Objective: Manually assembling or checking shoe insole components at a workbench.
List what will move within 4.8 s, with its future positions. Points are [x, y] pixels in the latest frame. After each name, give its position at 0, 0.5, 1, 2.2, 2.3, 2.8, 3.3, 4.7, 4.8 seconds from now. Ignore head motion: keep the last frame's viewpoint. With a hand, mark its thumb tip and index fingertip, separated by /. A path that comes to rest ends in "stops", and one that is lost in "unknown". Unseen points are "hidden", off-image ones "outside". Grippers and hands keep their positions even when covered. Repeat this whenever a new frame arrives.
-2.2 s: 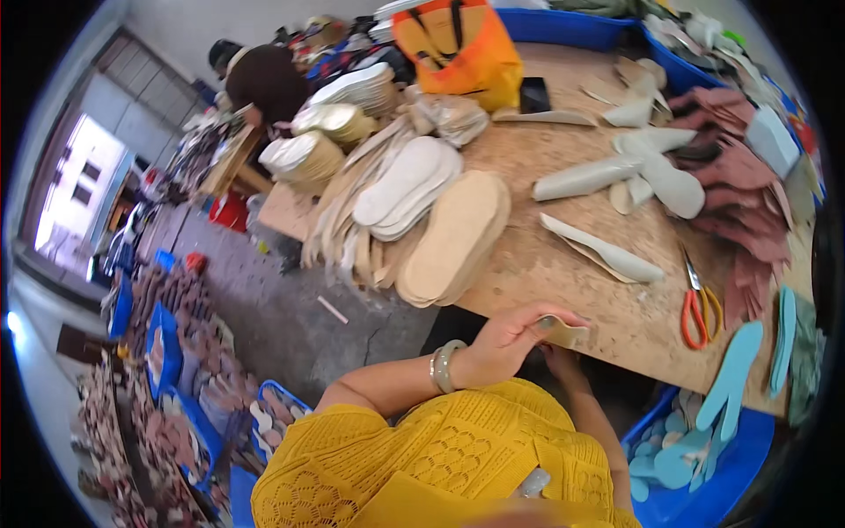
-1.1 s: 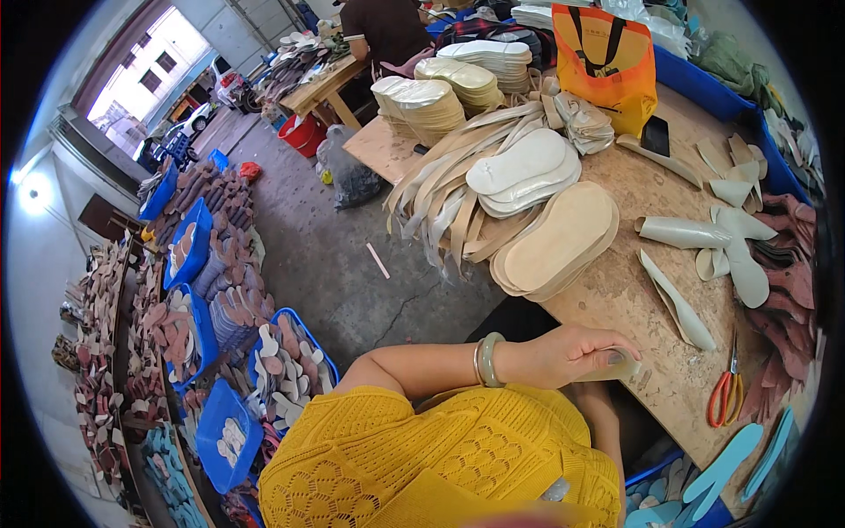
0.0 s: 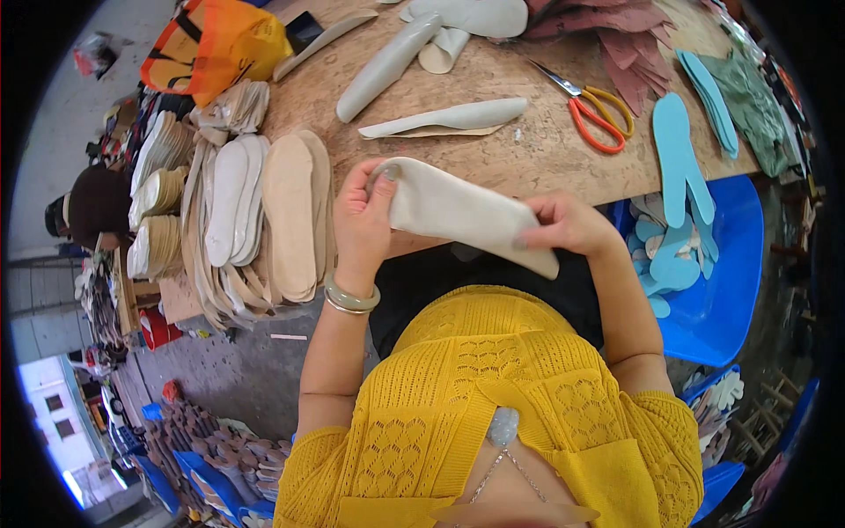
grey and beige leather insole cover: [462, 214] [489, 191] [481, 184] [490, 179] [485, 178] stops
left hand: [393, 173]/[397, 164] [416, 195]/[406, 189] [416, 213]/[424, 201] [421, 235]/[418, 213] [422, 236]/[417, 215] [411, 233]/[409, 212] stops
right hand: [516, 244]/[502, 225] [547, 171]/[549, 157] [526, 173]/[523, 155] [655, 246]/[676, 240] [656, 244]/[675, 238] [649, 242]/[664, 239] [659, 240]/[674, 236] [682, 184]/[692, 175] [680, 184]/[690, 175]

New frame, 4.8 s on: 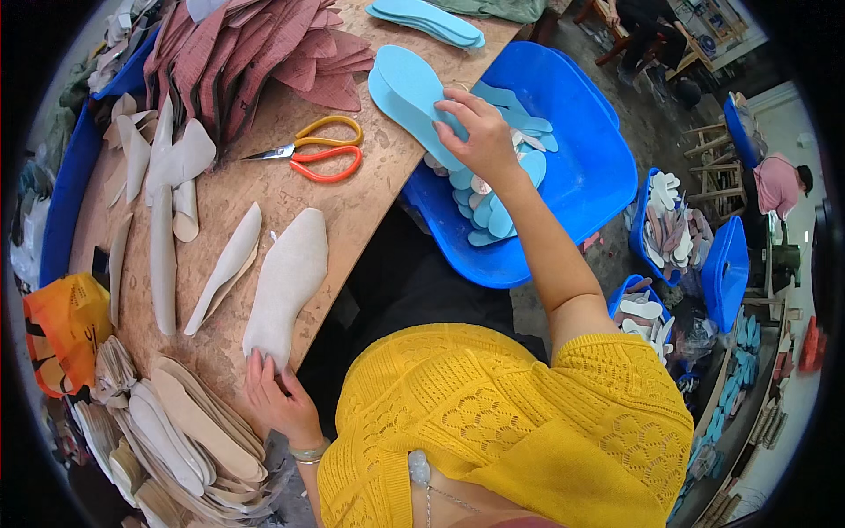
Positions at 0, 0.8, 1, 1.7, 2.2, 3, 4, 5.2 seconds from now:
grey and beige leather insole cover: [287, 286] [288, 283] [285, 286] [283, 290] [284, 286] hidden [282, 286] [233, 368]
blue insole with red-printed white back: hidden hidden hidden hidden hidden hidden [467, 84] [217, 227]
blue insole with red-printed white back: hidden hidden hidden hidden hidden hidden [466, 184] [286, 346]
light blue foam insole: hidden hidden hidden hidden hidden hidden [508, 147] [228, 351]
right hand: [442, 124]/[444, 108] [448, 126]/[443, 109] [497, 103]/[499, 85] [494, 149]/[512, 147] [492, 138]/[497, 135] [570, 142]/[562, 136] [518, 83]/[504, 51] [268, 254]/[253, 180]

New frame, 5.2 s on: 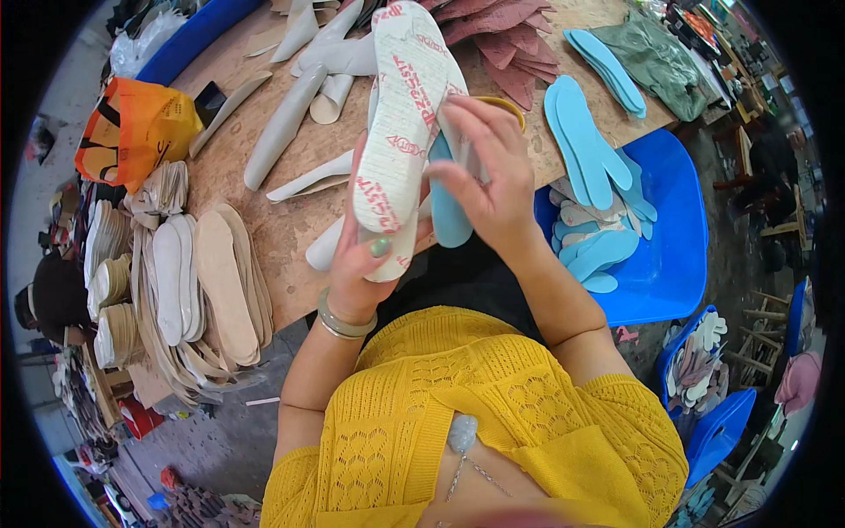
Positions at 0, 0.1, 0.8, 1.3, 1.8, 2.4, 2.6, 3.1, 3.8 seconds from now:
blue insole with red-printed white back: [400, 119] [413, 128] [387, 146] [416, 171] [376, 177] [400, 196] [381, 178] [493, 209] [525, 184]
blue insole with red-printed white back: [393, 251] [397, 231] [427, 98] [435, 177] [428, 169] [451, 184] [439, 164] [484, 132] [466, 165]
light blue foam insole: hidden hidden [463, 12] [478, 100] [481, 118] [501, 132] [535, 130] [582, 135] [582, 135]
light blue foam insole: [449, 198] [441, 162] [492, 137] [534, 138] [542, 136] [598, 144] [598, 144] hidden hidden
left hand: [385, 243]/[392, 149] [425, 247]/[394, 142] [456, 187]/[374, 114] [437, 209]/[418, 155] [416, 205]/[411, 161] [439, 219]/[427, 175] [429, 202]/[432, 157] [451, 205]/[448, 152] [457, 194]/[479, 180]
right hand: [429, 168]/[453, 105] [414, 206]/[443, 107] [520, 150]/[491, 106] [543, 150]/[523, 124] [541, 163]/[548, 132] [506, 167]/[499, 134] [540, 145]/[541, 121] [520, 173]/[520, 118] [533, 174]/[528, 138]

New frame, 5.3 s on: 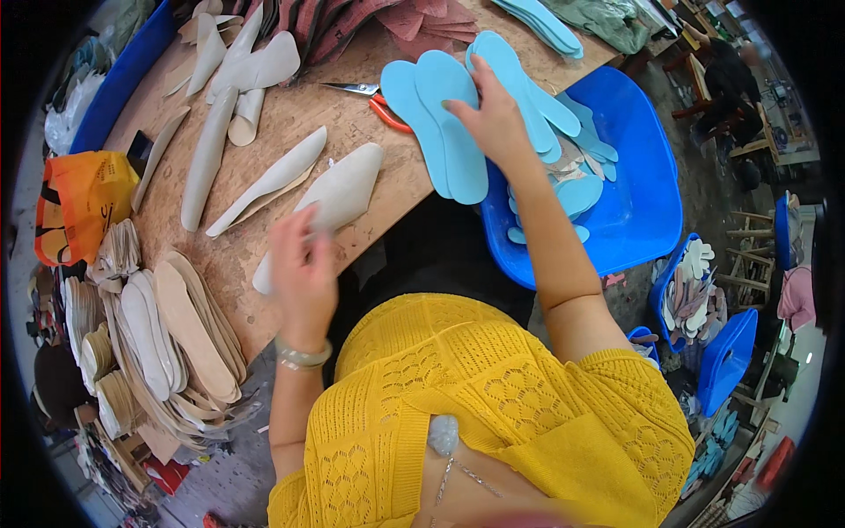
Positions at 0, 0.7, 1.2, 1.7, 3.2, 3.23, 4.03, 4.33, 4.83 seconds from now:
grey and beige leather insole cover: [333, 202] [313, 218] [325, 233] [330, 223] [327, 220] [327, 219] [326, 253] [321, 266] [322, 265]
blue insole with red-printed white back: [452, 125] [449, 119] [449, 119] [449, 119] [495, 55] [492, 46] [335, 206] [331, 222] [333, 220]
left hand: [323, 231]/[313, 211] [257, 268]/[255, 262] [267, 281]/[252, 258] [279, 282]/[277, 264] [302, 291]/[294, 278] [301, 290]/[295, 279] [311, 296]/[262, 269] stops
right hand: [452, 99]/[464, 69] [358, 165]/[367, 154] [364, 168]/[351, 159] [371, 163]/[365, 155] [505, 22]/outside [512, 6]/outside [376, 170]/[381, 132] [381, 184]/[387, 143] [381, 181]/[389, 142]

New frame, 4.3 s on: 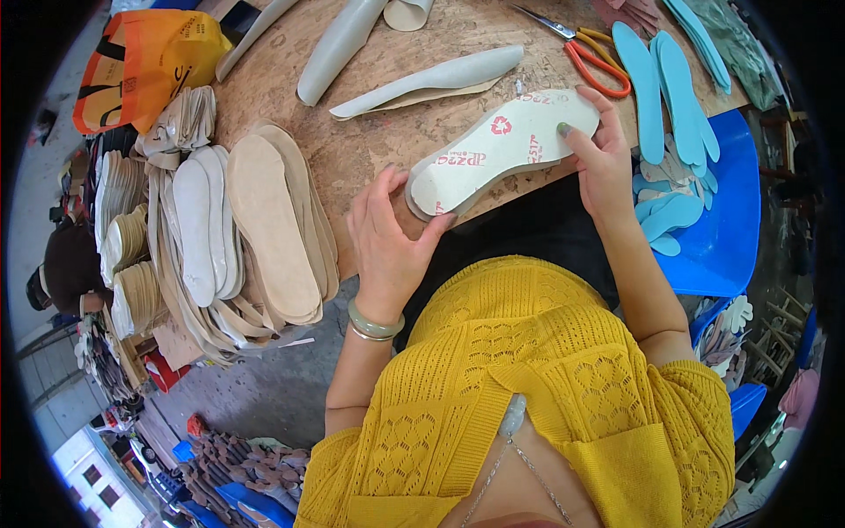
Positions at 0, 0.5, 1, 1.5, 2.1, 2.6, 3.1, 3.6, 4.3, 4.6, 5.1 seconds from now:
grey and beige leather insole cover: [482, 189] [483, 188] [498, 180] [517, 170] [525, 162] [511, 150] [513, 148] [513, 157] [506, 162] [529, 172] [525, 184]
blue insole with red-printed white back: [502, 145] [504, 144] [499, 148] [502, 137] [506, 129] [496, 122] [502, 119] [501, 134] [499, 128] [519, 132] [518, 144]
left hand: [445, 219]/[395, 166] [442, 218]/[396, 167] [462, 210]/[414, 150] [489, 177]/[473, 125] [479, 175]/[468, 127] [468, 169]/[439, 123] [451, 160]/[431, 120] [464, 164]/[446, 117] [463, 166]/[443, 119] [481, 176]/[476, 131] [479, 186]/[490, 146]
right hand: [567, 129]/[576, 91] [569, 125]/[577, 91] [559, 133]/[571, 97] [547, 133]/[568, 88] [564, 104]/[572, 70] [532, 113]/[529, 80] [539, 108]/[546, 68] [538, 127]/[535, 79] [532, 148]/[535, 131] [557, 167]/[558, 154] [579, 162]/[584, 150]

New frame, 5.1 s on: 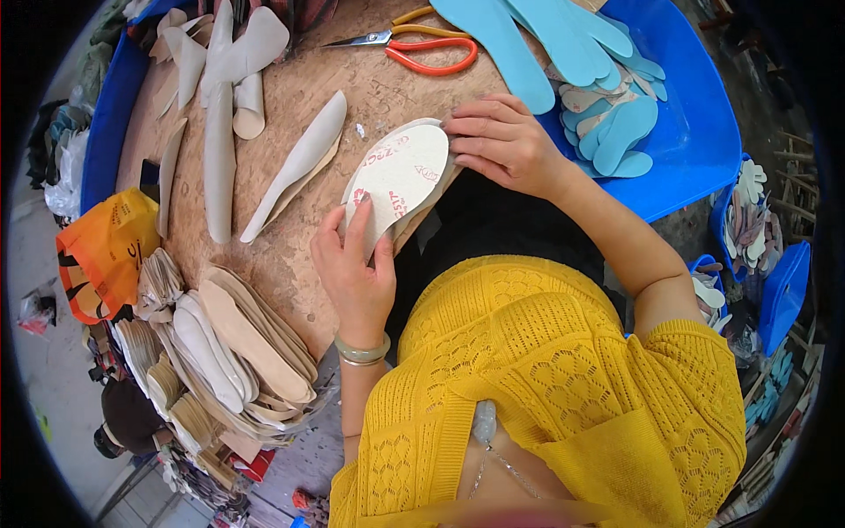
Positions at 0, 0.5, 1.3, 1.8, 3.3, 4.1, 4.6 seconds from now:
grey and beige leather insole cover: [416, 215] [419, 213] [419, 205] [377, 228] [341, 287] [226, 331] [226, 331]
curled grey leather insole cover: [297, 165] [297, 165] [297, 165] [297, 165] [297, 165] [283, 186] [295, 142]
blue insole with red-printed white back: [391, 182] [395, 181] [396, 174] [377, 232] hidden hidden hidden
left hand: [380, 237]/[365, 202] [383, 236]/[371, 200] [412, 236]/[373, 196] [346, 274]/[335, 254] [278, 258]/[297, 252] [273, 202]/[252, 186] [275, 193]/[264, 178]
right hand: [463, 159]/[460, 144] [465, 152]/[458, 142] [459, 199]/[427, 169] [433, 180]/[419, 174] [326, 216]/[344, 232] [305, 153]/[280, 149] [329, 110]/[314, 112]

